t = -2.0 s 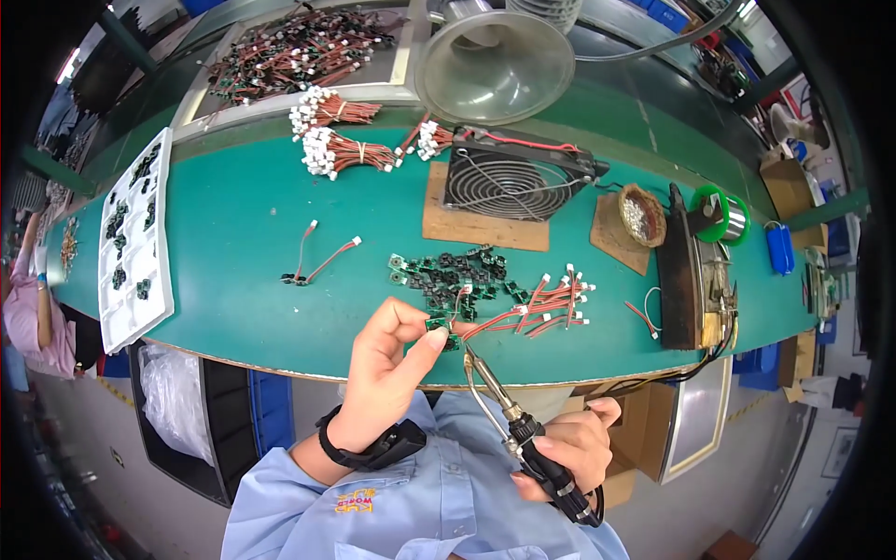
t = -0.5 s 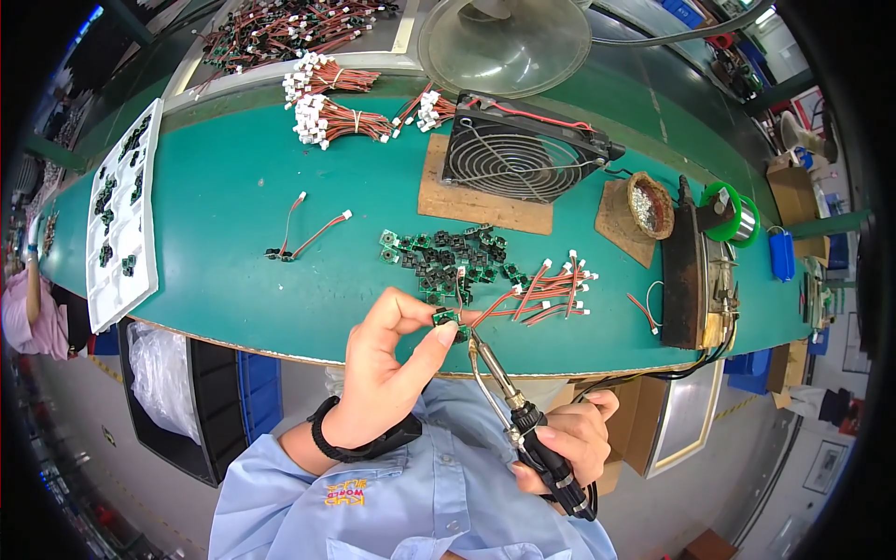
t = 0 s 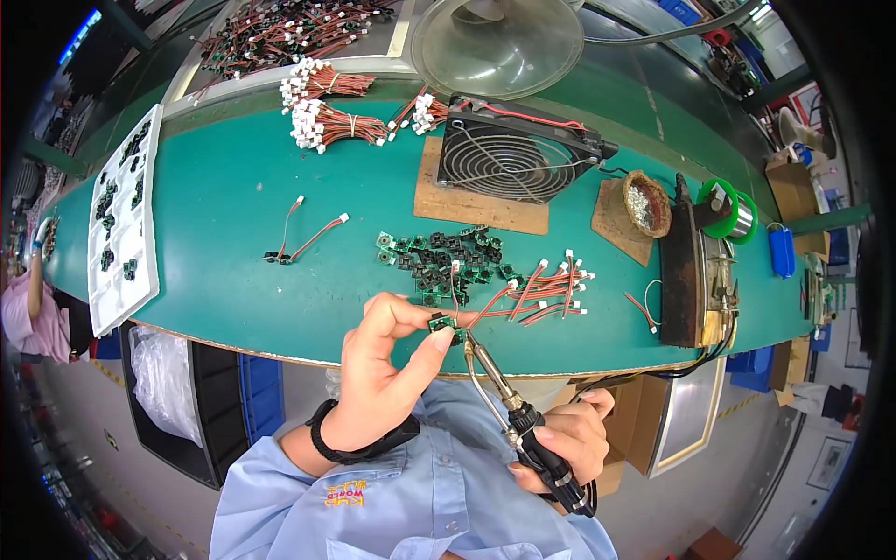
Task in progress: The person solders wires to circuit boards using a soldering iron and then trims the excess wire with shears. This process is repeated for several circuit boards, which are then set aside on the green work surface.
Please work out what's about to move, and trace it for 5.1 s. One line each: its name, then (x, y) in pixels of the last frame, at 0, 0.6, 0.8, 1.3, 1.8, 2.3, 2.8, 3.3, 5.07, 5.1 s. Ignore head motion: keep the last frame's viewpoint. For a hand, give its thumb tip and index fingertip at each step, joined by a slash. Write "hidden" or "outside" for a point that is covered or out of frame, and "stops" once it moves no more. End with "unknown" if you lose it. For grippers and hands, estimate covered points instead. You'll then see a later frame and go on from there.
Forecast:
black soldering iron with solder feed tube: (526, 423) (525, 427) (527, 427) (553, 436) (601, 364) (591, 361) (609, 363) (601, 354) (558, 361) (556, 361)
small green circuit board with two wire leads: (447, 328) (445, 327) (446, 326) (441, 324) (435, 336) (443, 360) (331, 303) (250, 259) stops
left hand: (442, 333)/(424, 331) (444, 335)/(424, 331) (444, 333)/(426, 331) (436, 323)/(426, 325) (423, 326)/(425, 332) (436, 350)/(435, 351) (324, 309)/(327, 299) (283, 290)/(262, 261) (481, 401)/(482, 385) (482, 401)/(483, 387)
right hand: (502, 462)/(533, 432) (501, 465)/(532, 437) (501, 464)/(532, 440) (523, 476)/(565, 442) (568, 393)/(610, 368) (559, 382)/(593, 360) (571, 382)/(599, 369) (568, 372)/(588, 361) (498, 400)/(536, 390) (499, 400)/(536, 389)

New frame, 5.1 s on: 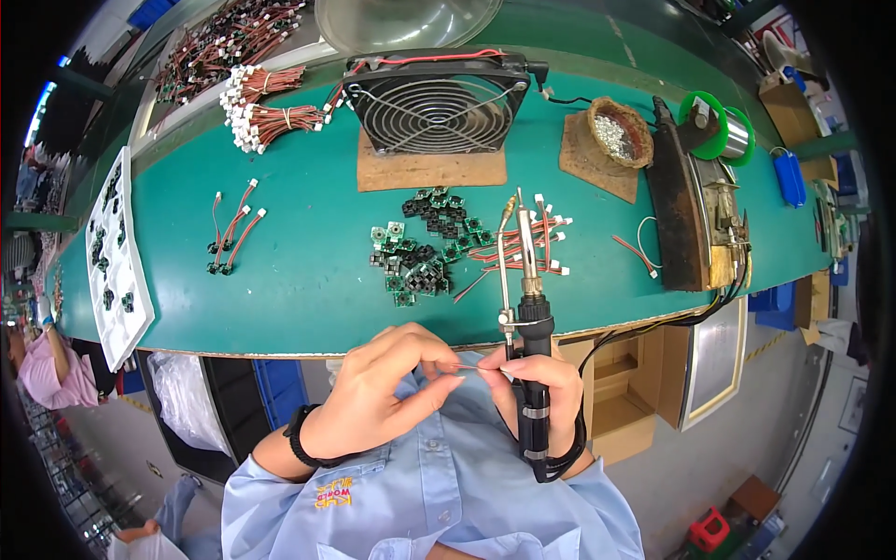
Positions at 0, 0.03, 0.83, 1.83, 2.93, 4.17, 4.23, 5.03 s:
black soldering iron with solder feed tube: (535, 325) (532, 325) (523, 329) (568, 296) (515, 321) (516, 312) (517, 312) (564, 300)
small green circuit board: hidden hidden hidden (387, 278) (434, 385) (442, 378) (443, 378) (438, 364)
red and black wire with white connector: (469, 367) (468, 367) (474, 370) (521, 339) (456, 393) (465, 385) (466, 385) (490, 347)
left hand: (453, 378)/(449, 361) (454, 378)/(449, 362) (456, 380)/(459, 374) (394, 300)/(389, 270) (414, 374)/(447, 357) (425, 371)/(451, 353) (427, 371)/(452, 352) (434, 362)/(427, 350)
right hand: (476, 374)/(507, 361) (477, 374)/(508, 360) (482, 377)/(506, 359) (512, 348)/(561, 318) (443, 388)/(483, 379) (453, 386)/(492, 366) (453, 386)/(492, 365) (490, 368)/(544, 331)

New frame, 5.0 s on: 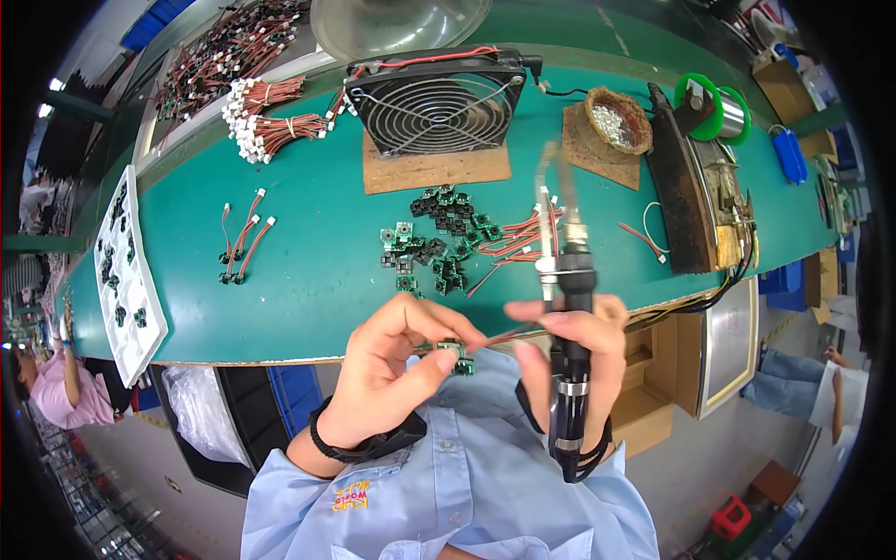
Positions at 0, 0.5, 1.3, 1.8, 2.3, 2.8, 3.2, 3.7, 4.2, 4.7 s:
black soldering iron with solder feed tube: (574, 287) (521, 391) (516, 388) (515, 391) (517, 396) (618, 318) (617, 244) (620, 244) (581, 291) (648, 268)
small green circuit board: (454, 357) (424, 306) (423, 304) (424, 304) (423, 306) (423, 317) (397, 319) (413, 346) (494, 379) (432, 355)
red and black wire with white connector: (504, 337) (461, 273) (461, 274) (465, 273) (468, 272) (471, 285) (449, 284) (464, 309) (472, 318) (478, 325)
red and black wire with white connector: hidden hidden hidden hidden hidden hidden hidden (560, 244) (524, 360) (586, 306)
left hand: (450, 355)/(442, 343) (417, 308)/(406, 302) (423, 309)/(408, 306) (424, 309)/(413, 303) (425, 312)/(409, 308) (409, 313)/(405, 307) (386, 314)/(381, 314) (413, 345)/(399, 331) (488, 394)/(494, 376) (431, 363)/(428, 342)
right hand: (505, 359)/(556, 317) (506, 431)/(525, 401) (502, 428)/(515, 397) (498, 436)/(520, 400) (499, 444)/(524, 405) (579, 352)/(628, 311) (586, 255)/(606, 233) (562, 276)/(605, 250) (521, 378)/(580, 320) (576, 321)/(643, 271)

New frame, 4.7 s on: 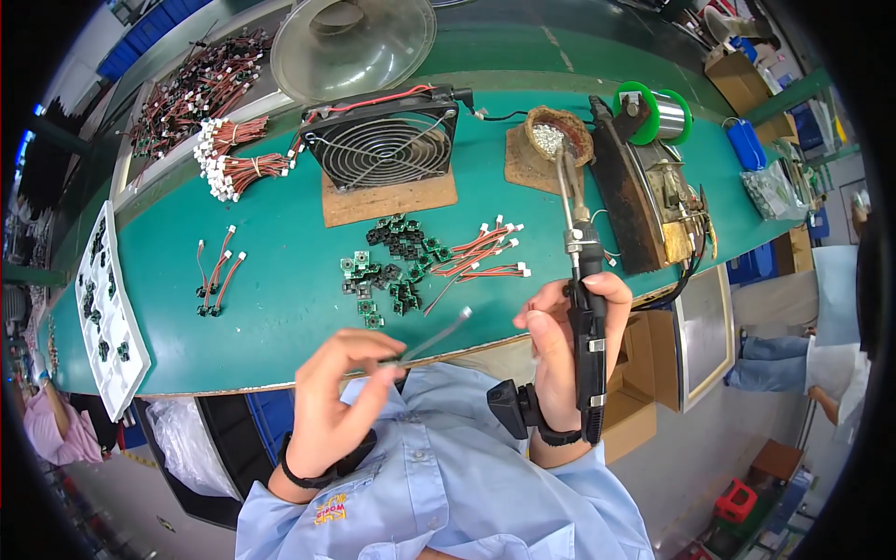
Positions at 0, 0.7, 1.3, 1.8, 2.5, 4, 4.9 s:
black soldering iron with solder feed tube: (587, 269) (485, 296) (462, 301) (458, 303) (455, 303) (460, 300) (483, 296)
small green circuit board: (393, 370) (398, 341) (405, 351) stops
red and black wire with white connector: (529, 311) (445, 354) (454, 377) (450, 381) (453, 380) (459, 377) (465, 367)
left hand: (393, 377)/(389, 358) (390, 349)/(383, 327) (383, 337)/(416, 340) (383, 336)/(420, 340) (390, 335)/(420, 337) (394, 341)/(419, 333) (401, 355)/(402, 343)
right hand: (522, 325)/(583, 273) (441, 361)/(479, 316) (422, 377)/(458, 323) (418, 383)/(452, 328) (422, 381)/(451, 332) (427, 381)/(454, 325) (443, 372)/(474, 321)

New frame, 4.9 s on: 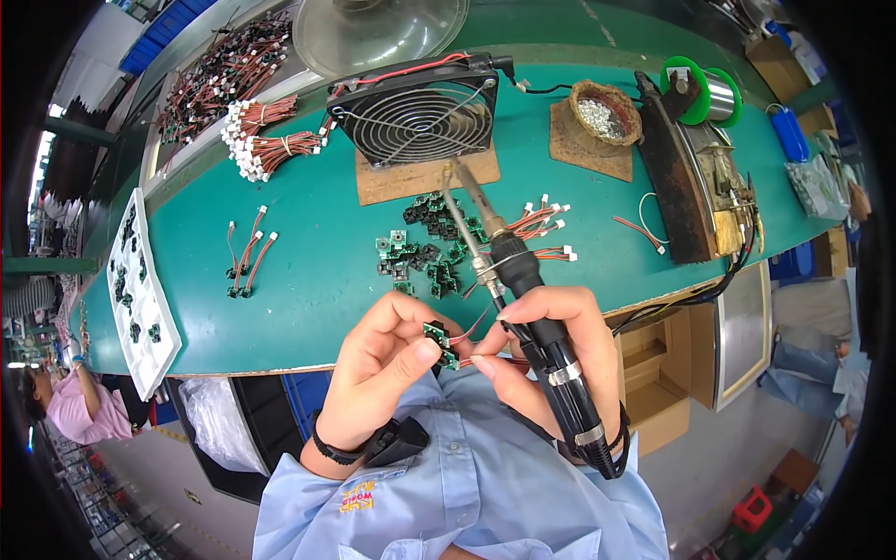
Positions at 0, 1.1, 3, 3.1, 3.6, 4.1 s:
black soldering iron with solder feed tube: (524, 283) (521, 388) (519, 388) (518, 388) (522, 395) (607, 295)
small green circuit board: (441, 346) (402, 292) hidden (400, 295) (397, 296) (354, 300)
red and black wire with white connector: (473, 328) (407, 260) hidden (400, 260) (399, 260) hidden
red and black wire with white connector: (501, 360) (459, 273) hidden (458, 268) (457, 269) (412, 282)
left hand: (433, 345)/(435, 330) (406, 298)/(397, 295) unknown
right hand: (478, 364)/(513, 310) (511, 424)/(519, 394) (503, 438)/(524, 393) (503, 438)/(523, 392) (507, 445)/(532, 397) (579, 325)/(616, 286)

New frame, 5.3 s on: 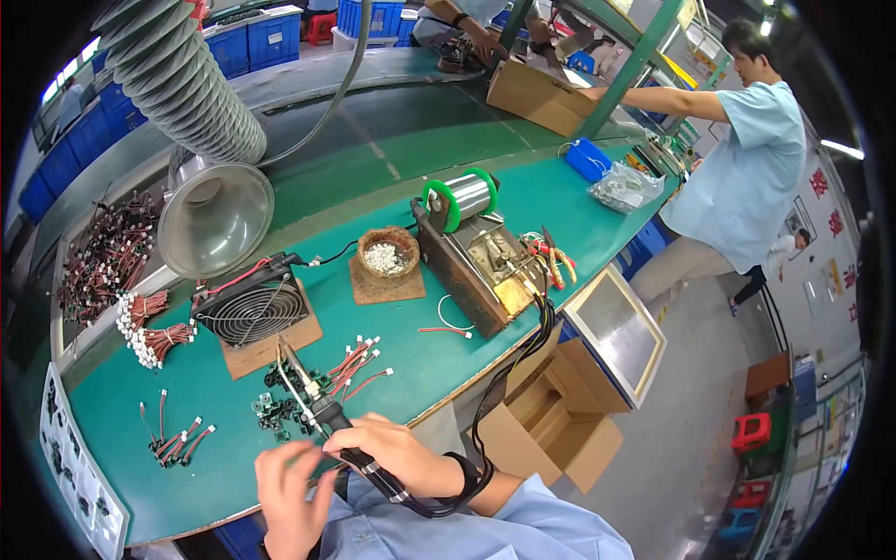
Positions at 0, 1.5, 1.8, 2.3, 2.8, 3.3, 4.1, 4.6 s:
black soldering iron with solder feed tube: (336, 423) (369, 420) (366, 427) (373, 427) (371, 439) (376, 405) (366, 424) (351, 431)
red and black wire with white connector: hidden (349, 466) (356, 471) (360, 469) (367, 483) (365, 447) (344, 478) (343, 486)
small green circuit board: hidden hidden hidden hidden hidden (283, 449) (327, 486) (323, 478)
left hand: (316, 475)/(302, 452) (346, 472)/(340, 468) (349, 479)/(342, 471) (354, 482)/(350, 471) (357, 489)/(352, 483) (290, 455)/(275, 448) (320, 487)/(314, 471) (309, 476)/(317, 462)
right hand: (352, 453)/(336, 438) (362, 467)/(361, 443) (372, 472)/(357, 453) (372, 473)/(367, 450) (380, 484)/(366, 458) (365, 449)/(373, 420) (354, 468)/(364, 442) (351, 487)/(354, 455)

